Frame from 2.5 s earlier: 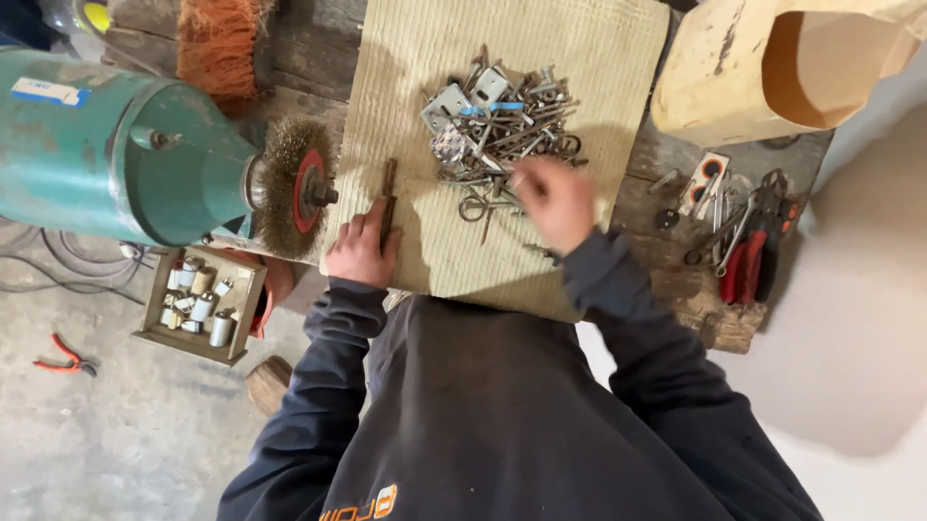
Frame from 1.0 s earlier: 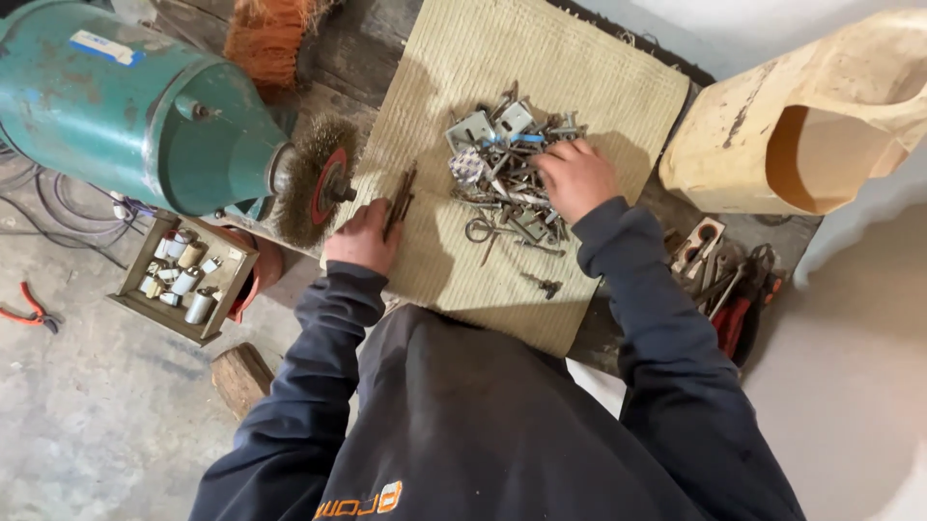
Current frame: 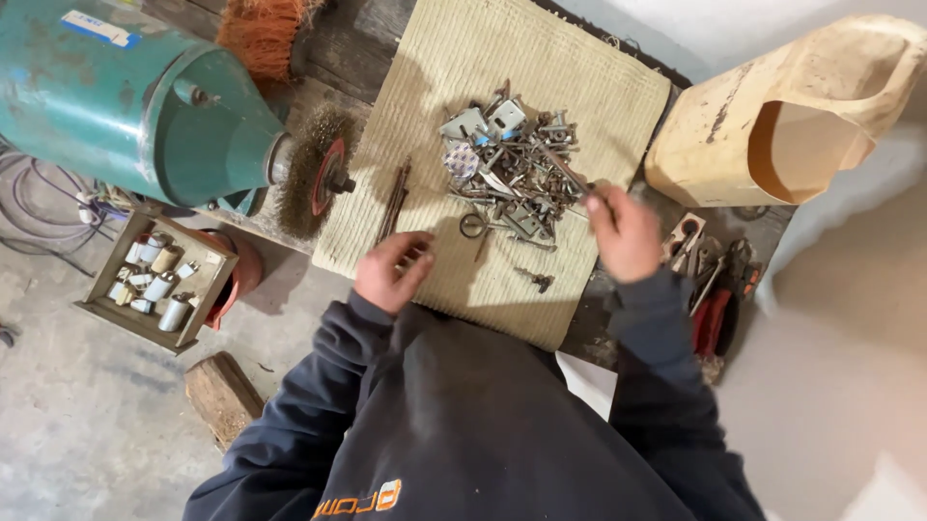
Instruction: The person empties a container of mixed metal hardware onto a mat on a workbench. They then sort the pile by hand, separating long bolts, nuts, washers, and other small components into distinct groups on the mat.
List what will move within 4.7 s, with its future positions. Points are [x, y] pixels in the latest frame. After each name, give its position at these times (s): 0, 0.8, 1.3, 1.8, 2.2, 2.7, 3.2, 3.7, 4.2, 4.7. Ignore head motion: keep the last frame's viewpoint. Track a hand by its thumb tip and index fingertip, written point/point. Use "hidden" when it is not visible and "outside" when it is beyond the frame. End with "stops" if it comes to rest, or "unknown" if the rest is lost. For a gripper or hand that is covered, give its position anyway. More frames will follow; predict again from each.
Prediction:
small blue plastic strip: [500, 136] [500, 136] [500, 136] [500, 136] [489, 123] [495, 131] [455, 253] hidden hidden hidden
long rusty nail: [562, 165] [390, 194] hidden hidden hidden hidden hidden hidden hidden hidden
left hand: [428, 256]/[427, 235] [383, 223]/[370, 191] [463, 231]/[470, 198] [387, 220]/[367, 182] [394, 222]/[376, 185] [438, 226]/[437, 195] [438, 219]/[448, 213] [427, 239]/[421, 210] [374, 246]/[372, 221] [397, 225]/[390, 175]
right hand: [585, 204]/[581, 208] [509, 190]/[520, 185] [524, 225]/[524, 217] [515, 151]/[527, 133] [514, 146]/[516, 118] [514, 150]/[517, 143] [466, 248]/[468, 234] [451, 257]/[439, 229] [515, 152]/[497, 141] [512, 165]/[517, 154]

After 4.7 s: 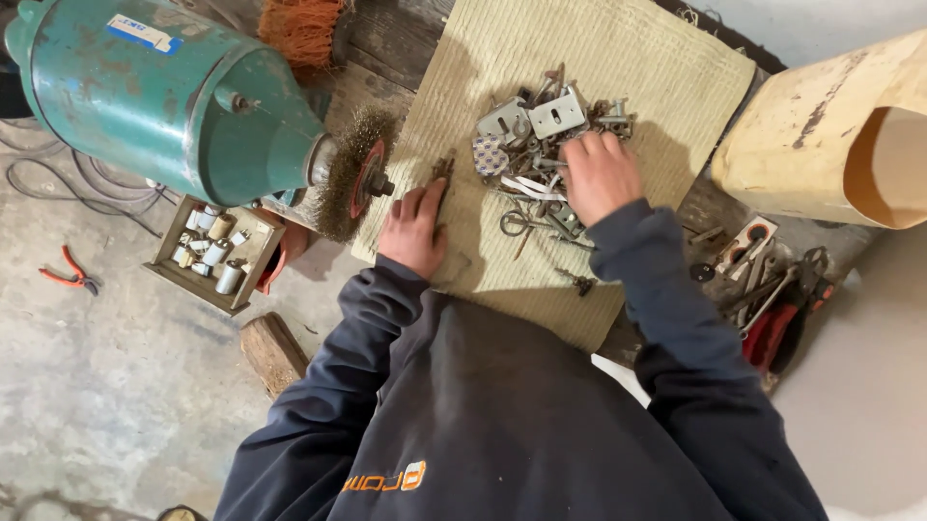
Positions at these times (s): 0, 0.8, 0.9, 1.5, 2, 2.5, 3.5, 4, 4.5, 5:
tire patch with patterned white backing: [490, 156] [490, 147] [498, 148] [542, 206] [508, 202] [421, 249] [419, 245] [757, 266] [745, 278] [745, 278]
left hand: [437, 230]/[432, 179] [436, 219]/[430, 190] [438, 220]/[432, 191] [502, 218]/[522, 187] [498, 214]/[498, 206] [414, 263]/[415, 252] [413, 255]/[418, 248] [508, 265]/[511, 250] [445, 219]/[447, 181] [439, 220]/[456, 190]
right hand: [563, 170]/[569, 159] [505, 178]/[492, 160] [508, 180]/[499, 164] [573, 247]/[556, 232] [565, 233]/[569, 225] [542, 223]/[559, 225] [470, 249]/[469, 242] [756, 278]/[782, 269] [666, 276]/[672, 263] [536, 246]/[517, 223]

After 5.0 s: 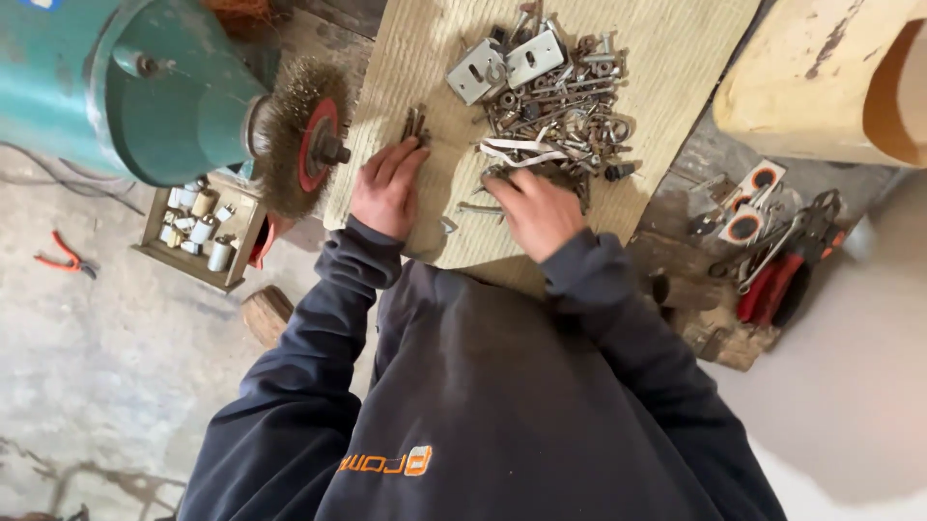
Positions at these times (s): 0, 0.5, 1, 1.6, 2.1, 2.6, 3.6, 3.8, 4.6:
small blue plastic strip: hidden hidden hidden hidden [490, 240] [483, 236] [439, 273] [522, 269] [769, 224]
dark metal ring: [493, 177] [493, 177] [493, 177] [493, 177] [481, 182] [429, 178] [429, 178] [429, 178] hidden
long steel nail: [479, 208] [479, 208] [480, 212] [408, 162] [404, 156] [404, 156] [404, 156] [404, 156] hidden
left hand: [407, 183]/[421, 148] [440, 215]/[459, 207] [395, 174]/[389, 138] [418, 188]/[421, 182] [433, 203]/[429, 186] [458, 248]/[465, 230] [442, 281]/[435, 267] [504, 269]/[504, 241] [480, 188]/[488, 175]
right hand: [513, 206]/[491, 182] [513, 217]/[518, 207] [502, 227]/[507, 212] [470, 225]/[475, 211] [477, 201]/[484, 190] [528, 218]/[524, 205] [464, 254]/[458, 231] [530, 270]/[530, 257] [571, 223]/[570, 205]

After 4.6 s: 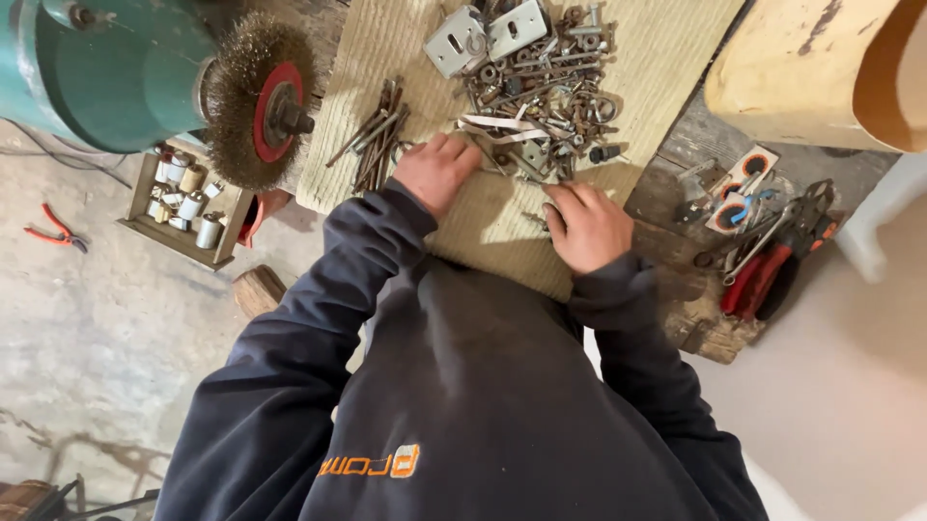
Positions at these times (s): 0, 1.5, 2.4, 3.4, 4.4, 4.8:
brass hinge plate: [530, 158] [569, 192] [733, 220] stops
left hand: [459, 170]/[468, 156] [486, 181]/[508, 156] [471, 179]/[508, 152] [398, 173]/[401, 139] [472, 223]/[467, 212] [399, 196]/[399, 191]
right hand: [550, 208]/[549, 190] [587, 200]/[590, 193] [551, 176]/[568, 178] [554, 192]/[560, 181] [477, 213]/[478, 200] [468, 195]/[467, 167]

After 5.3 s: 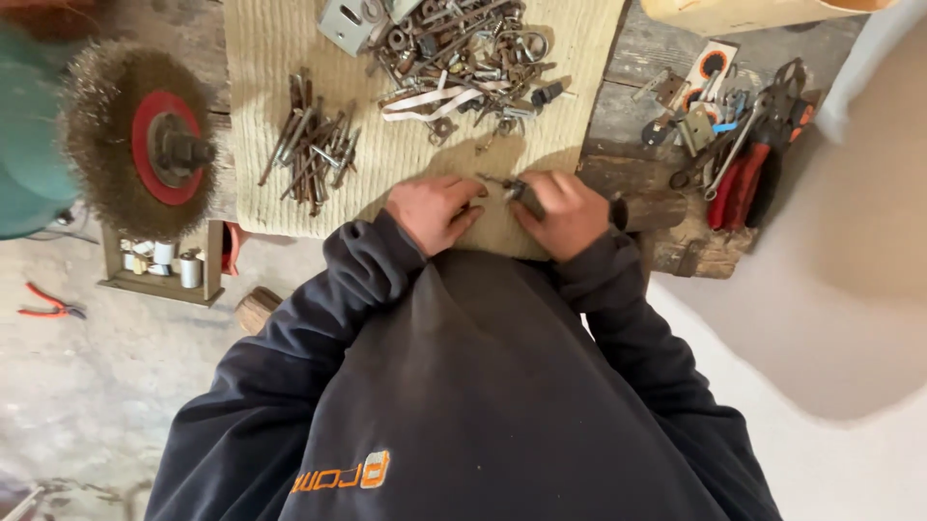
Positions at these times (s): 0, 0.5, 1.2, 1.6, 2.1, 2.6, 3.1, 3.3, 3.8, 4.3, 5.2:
flat metal washer: hidden hidden hidden hidden hidden hidden hidden [444, 200] [362, 204] stops
short bolt with nut: hidden hidden hidden hidden hidden hidden [498, 137] [483, 185] [457, 219] [463, 234] [522, 177]
left hand: [476, 210]/[475, 192] [439, 152]/[444, 117] [424, 179]/[426, 171] [335, 176]/[319, 172] [411, 201]/[409, 186] [374, 168]/[371, 156] [384, 169]/[387, 148] [441, 207]/[439, 173] [442, 233]/[445, 212] [442, 244]/[448, 220] [460, 234]/[453, 178]
right hand: [519, 204]/[531, 176] [602, 155]/[629, 136] [455, 188]/[462, 177] [421, 209]/[431, 206] [477, 162]/[484, 148] [451, 150]/[455, 137] [504, 145]/[499, 137] [501, 177]/[489, 171] [483, 208]/[468, 208] [480, 233]/[483, 223] [537, 180]/[540, 175]

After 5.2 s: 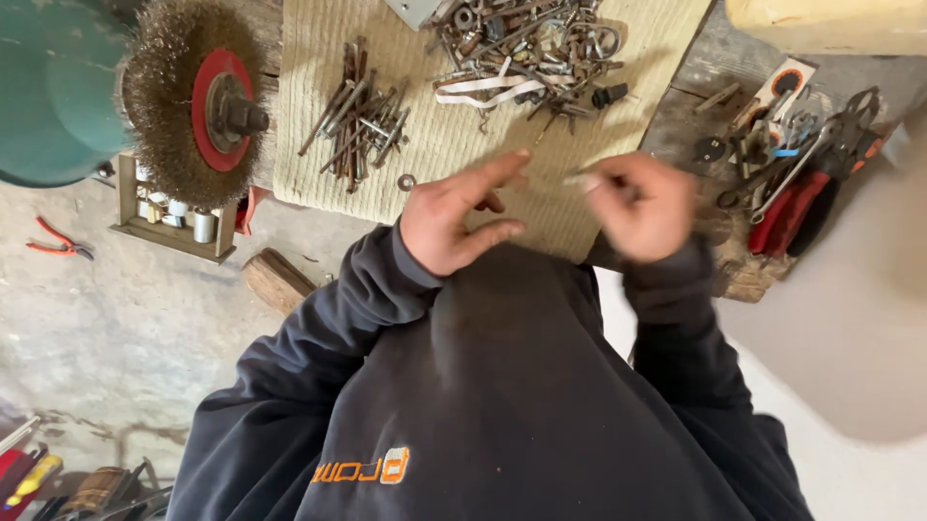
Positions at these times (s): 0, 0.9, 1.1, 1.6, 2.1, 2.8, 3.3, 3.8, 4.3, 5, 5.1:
black plastic fitting: [608, 95] [713, 120] [631, 170] [543, 227] [543, 232] [545, 232] [538, 235] [541, 235] [529, 233] [535, 230] [533, 222]
left hand: [518, 233]/[523, 174] [489, 216]/[495, 190] [515, 220]/[523, 181] [527, 248]/[534, 217] [528, 257]/[523, 227] [521, 253]/[524, 226] [516, 255]/[521, 230] [513, 250]/[521, 227] [511, 248]/[513, 221] [515, 243]/[522, 221] [514, 236]/[519, 213]
right hand: [598, 185]/[602, 179] [697, 129]/[719, 124] [623, 184]/[641, 169] [547, 242]/[554, 214] [551, 247]/[558, 219] [555, 238]/[559, 207] [554, 240]/[556, 219] [556, 232]/[558, 233] [537, 237]/[546, 215] [536, 241]/[552, 222] [535, 242]/[550, 208]

